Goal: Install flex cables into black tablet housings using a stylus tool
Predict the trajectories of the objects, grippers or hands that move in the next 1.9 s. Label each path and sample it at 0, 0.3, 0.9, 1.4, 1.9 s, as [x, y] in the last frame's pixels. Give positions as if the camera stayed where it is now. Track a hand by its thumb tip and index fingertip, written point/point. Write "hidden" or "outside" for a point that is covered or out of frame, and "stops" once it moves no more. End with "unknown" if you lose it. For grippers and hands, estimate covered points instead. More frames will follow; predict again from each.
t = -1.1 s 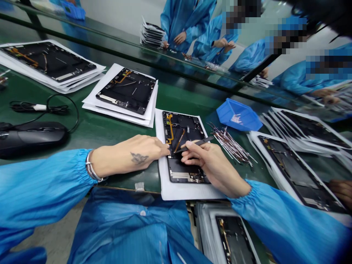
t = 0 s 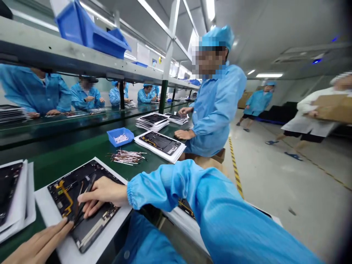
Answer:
black tablet housing on white foam sheet: [85, 203] [85, 203] [85, 203] [95, 200] [21, 196]
black stylus tool: [85, 198] [87, 199] [105, 183] [124, 177] [127, 178]
right hand: [70, 201]/[81, 207] [80, 203]/[81, 210] [90, 192]/[99, 194] [116, 180]/[114, 184] [119, 180]/[117, 183]

